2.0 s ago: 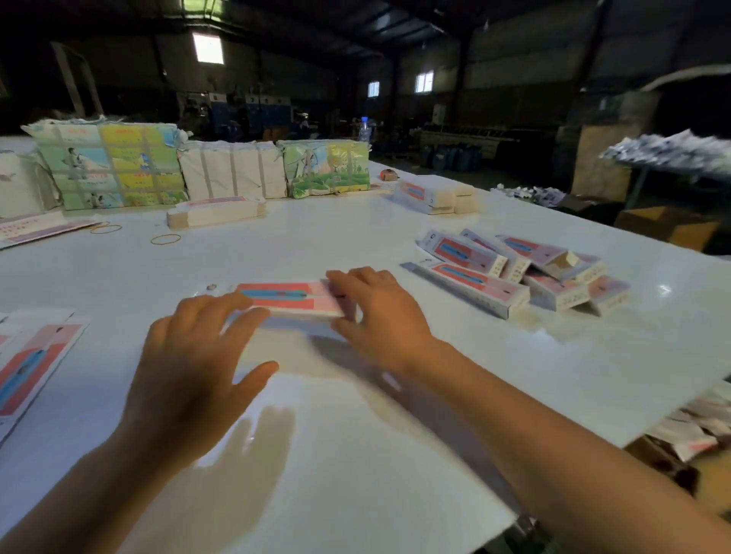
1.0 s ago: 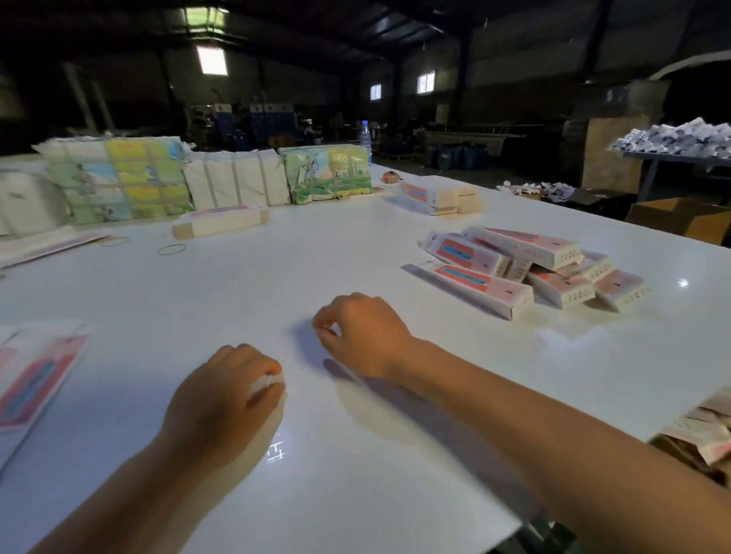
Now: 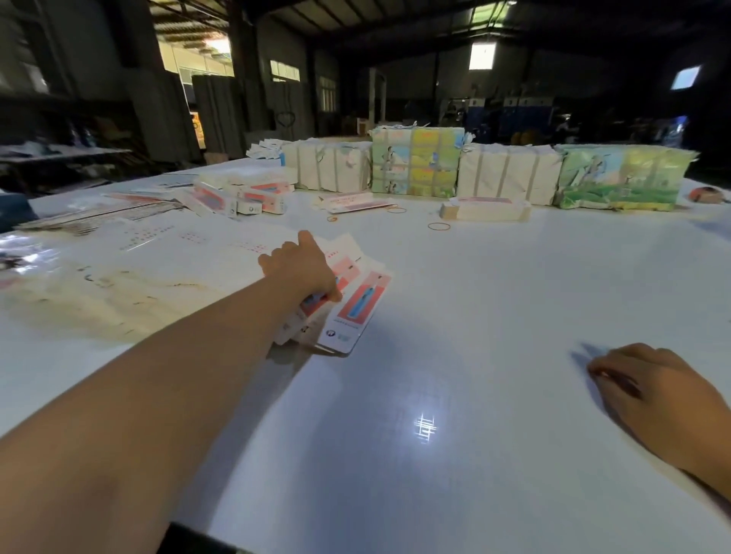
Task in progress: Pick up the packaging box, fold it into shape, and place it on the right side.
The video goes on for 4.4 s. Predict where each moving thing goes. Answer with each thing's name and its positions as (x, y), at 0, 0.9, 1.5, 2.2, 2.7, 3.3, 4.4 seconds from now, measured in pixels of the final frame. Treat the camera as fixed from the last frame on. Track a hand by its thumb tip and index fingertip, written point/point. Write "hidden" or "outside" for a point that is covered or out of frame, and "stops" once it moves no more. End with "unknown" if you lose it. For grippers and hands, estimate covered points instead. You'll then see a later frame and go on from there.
pink and white toothbrush box: (323, 286) (564, 376) (555, 371) (556, 345) (559, 360) (569, 358) (549, 359)
left hand: (339, 296)/(305, 249) (612, 431)/(571, 323) (575, 416)/(537, 356) (557, 375)/(532, 334) (568, 392)/(539, 344) (584, 388)/(556, 347) (575, 377)/(555, 318)
right hand: (609, 391)/(593, 384) (610, 362)/(597, 356) (630, 366)/(621, 356) (633, 350)/(622, 326) (622, 357)/(620, 335) (615, 352)/(614, 323) (644, 340)/(624, 333)

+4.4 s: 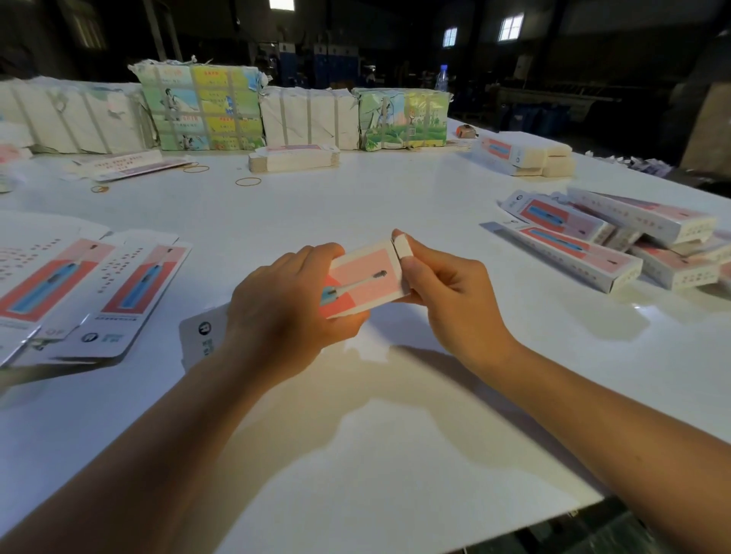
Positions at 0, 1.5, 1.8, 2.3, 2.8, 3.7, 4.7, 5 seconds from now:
pink and white toothbrush box: (326, 295) (522, 174) (567, 221) stops
pink and white toothbrush box: (43, 283) hidden hidden hidden hidden (91, 221) (335, 292) (337, 302)
left hand: (362, 304)/(340, 253) (349, 321)/(349, 323) (347, 318)/(344, 310) (359, 321)/(348, 315) (221, 242)/(214, 231) (164, 249)/(92, 181) (377, 314)/(346, 242) (377, 325)/(348, 265)
right hand: (404, 254)/(377, 251) (553, 198)/(564, 182) (598, 236)/(610, 224) (397, 269)/(394, 271) (380, 296)/(387, 312) (377, 294)/(378, 304) (396, 267)/(392, 252) (398, 276)/(399, 266)

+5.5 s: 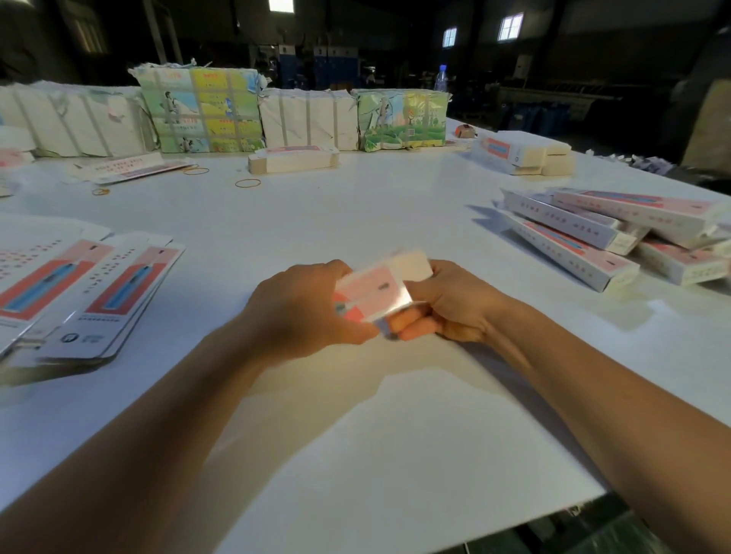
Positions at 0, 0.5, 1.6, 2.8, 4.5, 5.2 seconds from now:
pink and white toothbrush box: (343, 299) (322, 283) (323, 287) (318, 280) (335, 284) (608, 197)
left hand: (377, 330)/(352, 288) (353, 307)/(329, 281) (361, 307)/(334, 280) (368, 293)/(354, 230) (372, 307)/(339, 263) unknown
right hand: (380, 289)/(376, 286) (408, 253)/(403, 280) (374, 272)/(361, 232) (396, 243)/(370, 236) (364, 306)/(354, 238) (624, 205)/(638, 184)

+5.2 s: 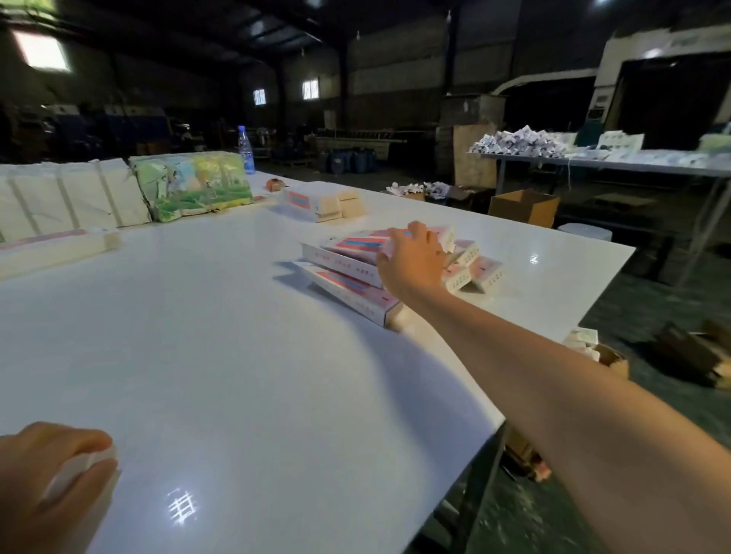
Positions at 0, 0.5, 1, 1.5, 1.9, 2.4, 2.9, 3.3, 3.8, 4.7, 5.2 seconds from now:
right hand: (383, 248)/(390, 228) (134, 436)/(137, 433) (111, 439)/(133, 449) (129, 437)/(133, 439) (172, 342)/(150, 358) (122, 390)/(104, 384) (104, 402)/(63, 397) (93, 416)/(54, 385) (87, 421)/(41, 409) (65, 416)/(20, 397) (67, 400)/(16, 402)

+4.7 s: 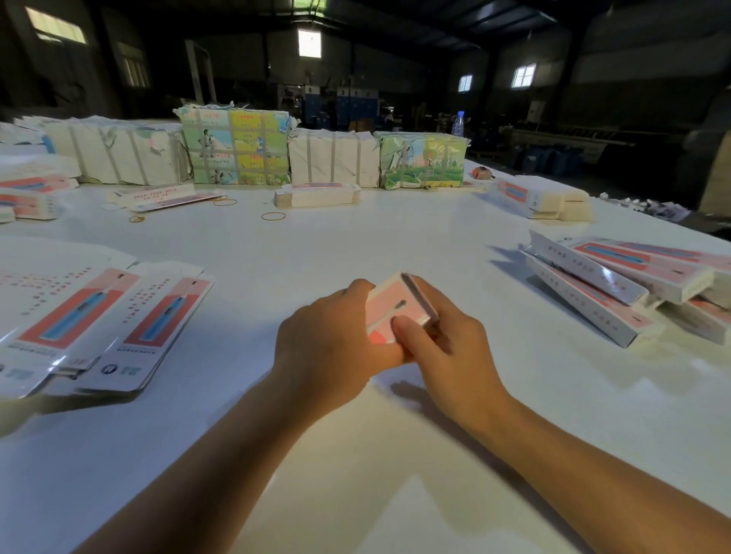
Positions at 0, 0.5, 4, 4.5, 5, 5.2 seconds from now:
pink and white toothbrush box: (354, 326) (322, 347) hidden hidden hidden hidden
pink and white toothbrush box: (66, 316) (66, 316) (66, 316) (186, 318) (287, 319) (323, 319)
left hand: (414, 333)/(376, 307) (402, 340)/(373, 287) (370, 336)/(367, 328) unknown
right hand: (399, 311)/(390, 287) (405, 300)/(386, 289) (434, 338)/(438, 354) unknown

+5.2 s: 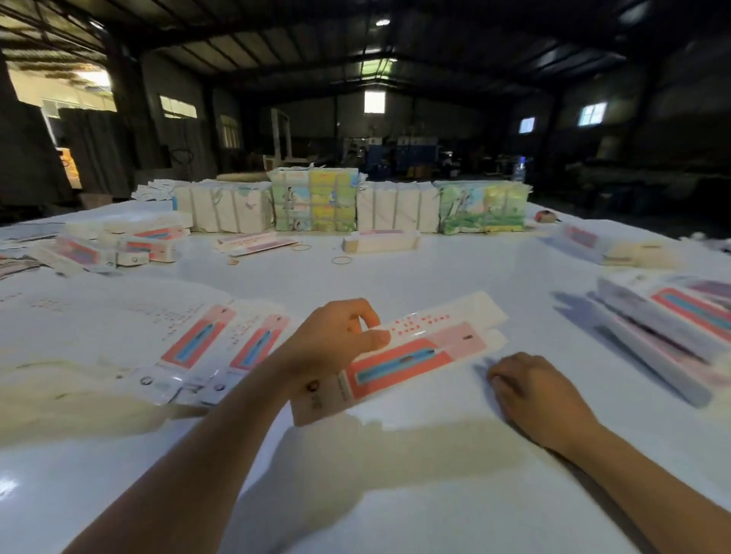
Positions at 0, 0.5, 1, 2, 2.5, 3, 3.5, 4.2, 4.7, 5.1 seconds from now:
pink and white toothbrush box: (394, 359) (435, 383) (418, 396) (436, 373) (443, 382) (456, 385) (439, 383) (439, 385) (438, 384) (425, 388)
left hand: (386, 331)/(378, 329) (436, 369)/(416, 349) (489, 426)/(458, 359) (464, 406)/(436, 363) (482, 412)/(441, 358) (499, 410)/(455, 365) (479, 397)/(435, 355) (473, 413)/(435, 364) (472, 413)/(430, 367) (454, 411)/(427, 344)
right hand: (497, 383)/(492, 387) (508, 369)/(493, 372) (494, 385)/(487, 393) (507, 360)/(498, 333) (502, 356)/(497, 340) (503, 356)/(505, 339) (508, 349)/(495, 321) (518, 350)/(504, 331) (497, 362)/(484, 332) (473, 413)/(452, 340)

